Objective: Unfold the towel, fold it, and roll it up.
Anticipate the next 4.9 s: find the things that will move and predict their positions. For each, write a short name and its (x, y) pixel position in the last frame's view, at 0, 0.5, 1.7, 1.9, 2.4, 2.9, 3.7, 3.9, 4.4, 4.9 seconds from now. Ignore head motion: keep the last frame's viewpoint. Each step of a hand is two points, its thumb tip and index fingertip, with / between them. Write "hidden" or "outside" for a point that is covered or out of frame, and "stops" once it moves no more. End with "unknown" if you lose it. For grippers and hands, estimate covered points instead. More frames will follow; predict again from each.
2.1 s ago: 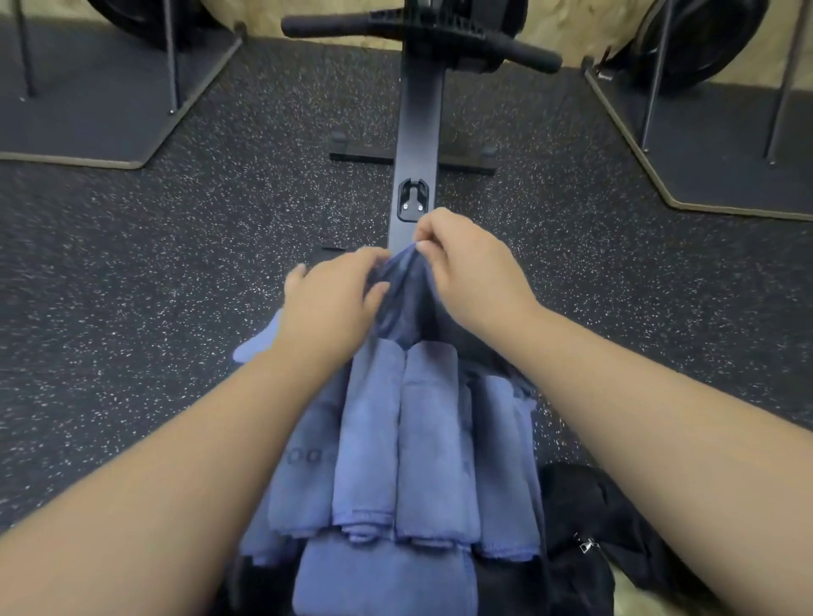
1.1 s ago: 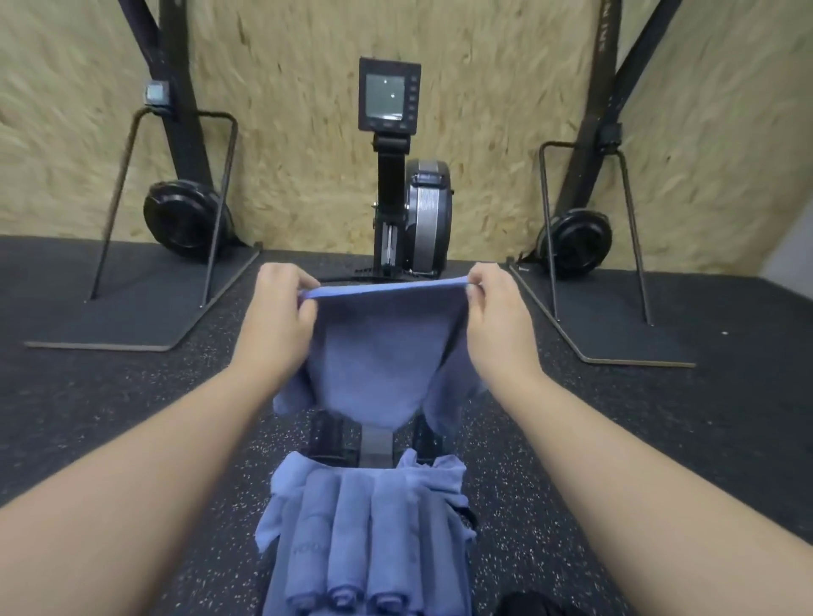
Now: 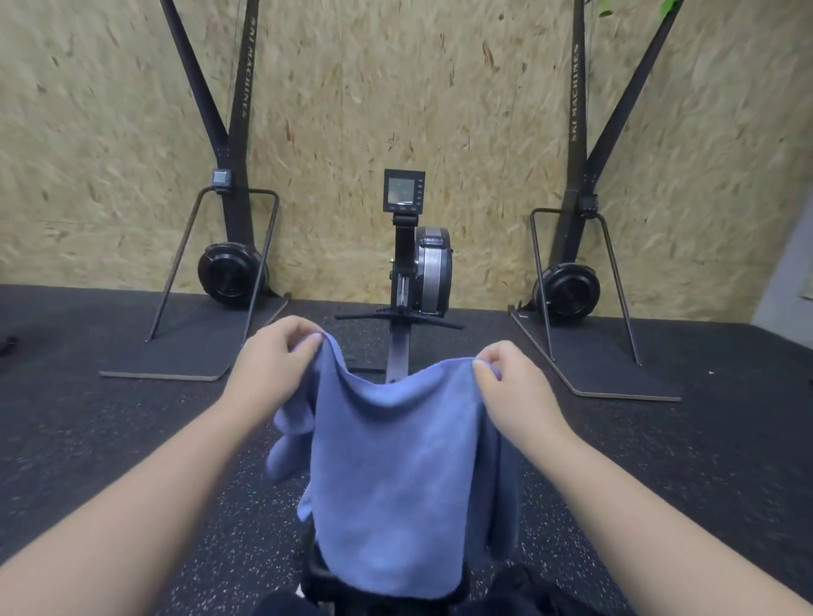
blue Yoga Fitness towel: (394, 464) (410, 507) (424, 612) (418, 611) (426, 557) (412, 542) outside (400, 589) outside outside
left hand: (317, 335)/(326, 339) (400, 380)/(411, 366) (429, 445)/(431, 431) (424, 446)/(424, 452) (377, 427)/(383, 437) (327, 417)/(332, 429) (418, 469)/(426, 482) (391, 447)/(397, 456) (423, 478)/(439, 478) (423, 484)/(427, 500)
right hand: (480, 362)/(474, 368) (425, 377)/(420, 385) (437, 458)/(442, 444) (440, 454)/(448, 437) (480, 460)/(483, 448) (497, 470)/(518, 485) (431, 505)/(433, 463) (435, 502)/(443, 482) (436, 475)/(435, 490) (446, 484)/(434, 483)

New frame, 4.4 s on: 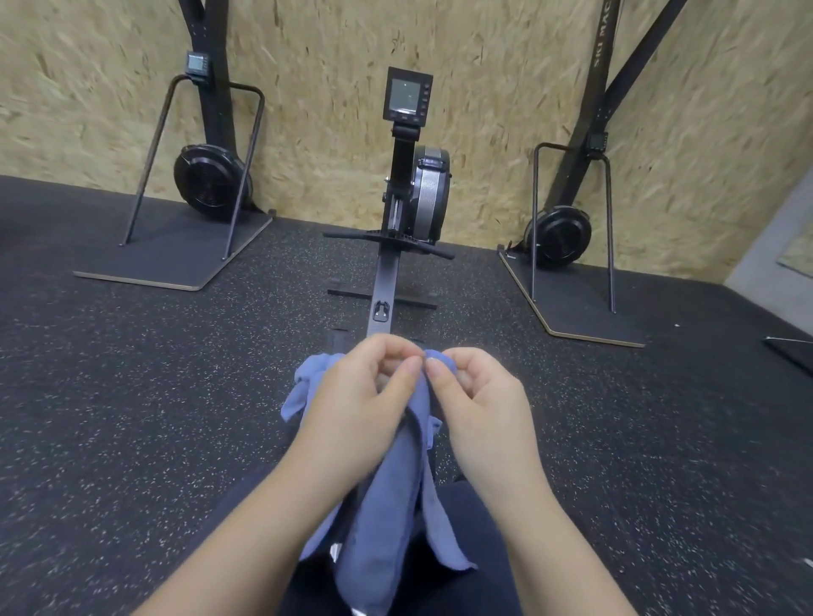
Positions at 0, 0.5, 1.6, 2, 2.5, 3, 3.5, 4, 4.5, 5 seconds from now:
blue Yoga Fitness towel: (391, 483) (392, 488) (410, 471) (467, 451) (444, 400) (449, 371) (449, 396) (429, 455) (471, 467) (441, 488)
left hand: (413, 360)/(429, 360) (412, 367)/(415, 378) (446, 353)/(446, 355) (445, 327)/(445, 324) (318, 286)/(309, 286) (317, 246)/(308, 242) (308, 232)/(280, 260) (354, 264)/(369, 266) (463, 309)/(483, 298) (499, 308)/(486, 305)
right hand: (426, 359)/(424, 371) (435, 367)/(424, 365) (458, 347)/(447, 342) (545, 285)/(532, 288) (644, 301)/(622, 303) (658, 294)/(637, 298) (657, 289)/(636, 300) (553, 286)/(560, 314) (510, 289)/(473, 294) (490, 293)/(470, 308)

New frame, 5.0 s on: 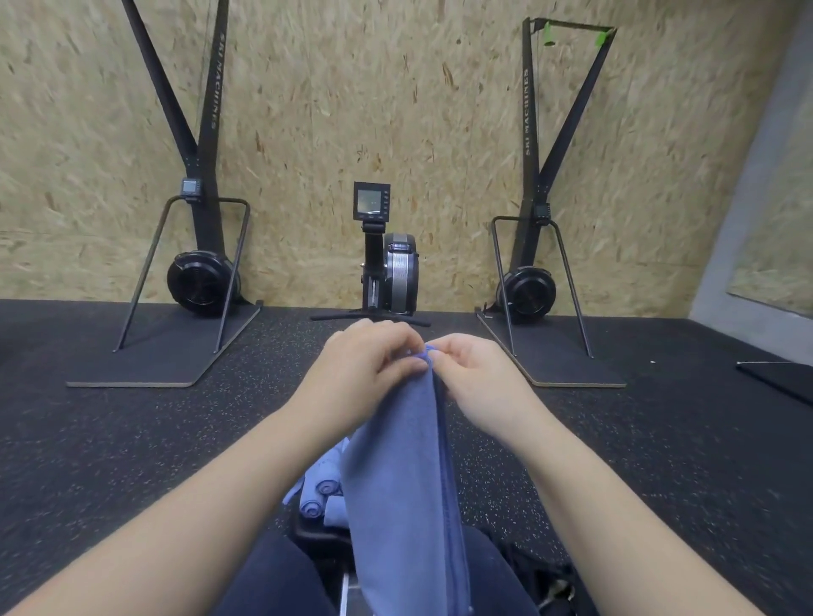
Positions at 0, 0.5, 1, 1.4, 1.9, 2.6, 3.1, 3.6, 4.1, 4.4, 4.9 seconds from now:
blue Yoga Fitness towel: (406, 489) (411, 484) (455, 469) (453, 453) (400, 441) (362, 419) (352, 416) (352, 412) (353, 429) (355, 443) (355, 453)
left hand: (427, 359)/(423, 359) (422, 367)/(408, 370) (409, 416)/(411, 396) (386, 401)/(381, 382) (369, 369)/(344, 366) (330, 378)/(338, 369) (323, 392)/(329, 377) (321, 382)/(326, 374) (326, 382)/(328, 380) (323, 397)/(326, 390) (329, 457)/(331, 445)
right hand: (426, 350)/(413, 362) (411, 371)/(407, 373) (477, 335)/(458, 342) (501, 324)/(483, 332) (473, 342)/(463, 346) (406, 381)/(406, 380) (388, 386)/(393, 390) (388, 378)/(389, 382) (383, 385)/(383, 386) (381, 396)/(381, 398) (374, 452)/(371, 441)

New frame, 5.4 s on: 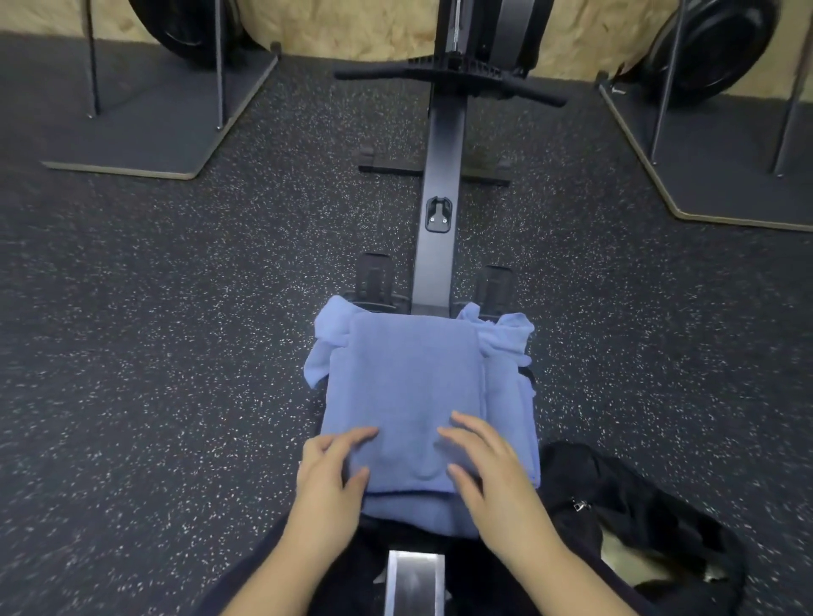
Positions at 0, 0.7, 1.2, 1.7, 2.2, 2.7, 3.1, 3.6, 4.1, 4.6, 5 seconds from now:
blue Yoga Fitness towel: (414, 404) (416, 403) (417, 395) (417, 397) (414, 391) (417, 390) (416, 388) (417, 392) (417, 388) (416, 381) (412, 379)
left hand: (362, 468)/(379, 428) (345, 495)/(369, 450) (359, 457)/(362, 453) (377, 475)/(380, 448) (350, 435)/(349, 451) (363, 453)/(367, 432) (351, 425)/(338, 456) (370, 453)/(378, 449) (371, 448)/(371, 434) (371, 407)/(376, 422) (375, 399)/(359, 406)
right hand: (449, 466)/(434, 429) (498, 497)/(452, 469) (467, 470)/(463, 461) (469, 450)/(465, 453) (472, 434)/(470, 443) (473, 427)/(474, 441) (465, 427)/(474, 440) (472, 447)/(458, 444) (446, 456)/(455, 437) (459, 424)/(456, 422) (456, 405)/(461, 405)

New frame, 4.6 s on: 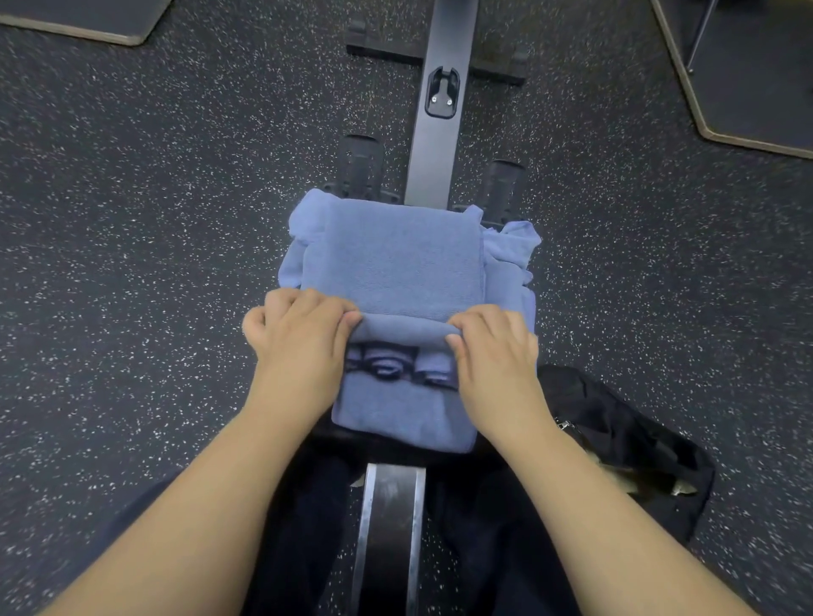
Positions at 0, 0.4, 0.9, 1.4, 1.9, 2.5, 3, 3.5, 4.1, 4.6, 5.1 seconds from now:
blue Yoga Fitness towel: (406, 279) (402, 277) (402, 275) (401, 273) (401, 259) (398, 255) (399, 278) (399, 275) (396, 269) (398, 265) (400, 258)
left hand: (350, 304)/(356, 326) (355, 298)/(335, 305) (323, 314)/(352, 310) (368, 334)/(361, 300) (355, 298)/(349, 271) (343, 290)/(334, 270) (333, 296)/(335, 304) (330, 296)/(329, 285) (373, 325)/(363, 275) (357, 305)/(356, 269) (345, 281)/(349, 254)
right hand: (455, 331)/(450, 330) (452, 311)/(458, 312) (464, 315)/(449, 313) (433, 339)/(439, 311) (442, 299)/(442, 287) (462, 302)/(461, 279) (466, 320)/(457, 314) (465, 296)/(471, 296) (457, 318)/(439, 291) (444, 308)/(433, 276) (455, 285)/(455, 276)

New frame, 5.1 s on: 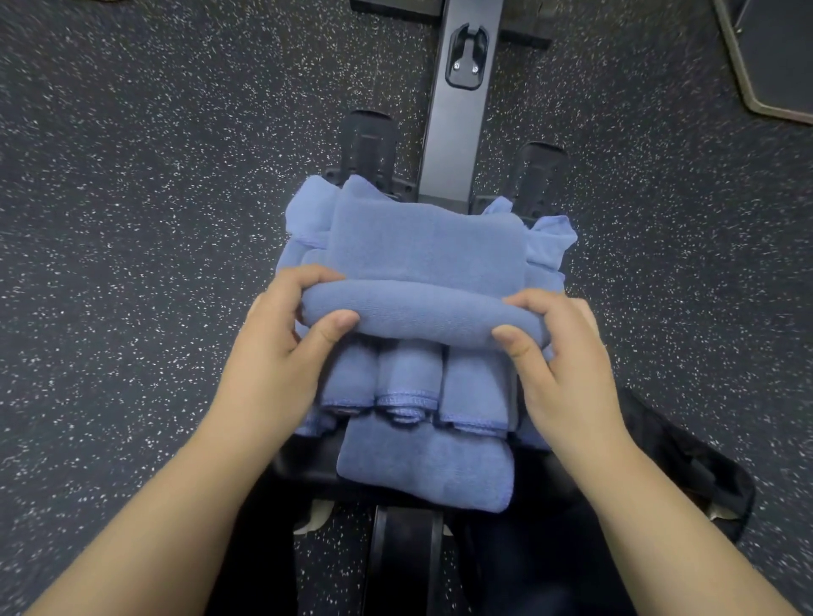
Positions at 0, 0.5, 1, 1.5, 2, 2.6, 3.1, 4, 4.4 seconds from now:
blue Yoga Fitness towel: (426, 286) (422, 295) (419, 290) (418, 281) (425, 284) (426, 317) (428, 299) (408, 276) (409, 253)
left hand: (354, 318)/(359, 282) (341, 301)/(341, 291) (381, 332)/(364, 285) (347, 323)/(362, 275) (334, 324)/(359, 275) (335, 348)/(357, 307) (345, 313)/(364, 297) (378, 301)/(370, 264) (389, 294)/(392, 238)
right hand: (496, 319)/(494, 305) (495, 320)/(510, 308) (522, 326)/(492, 313) (490, 342)/(486, 286) (507, 328)/(516, 280) (510, 338)/(520, 303) (510, 299)/(533, 282) (425, 317)/(434, 256) (433, 278)/(434, 243)

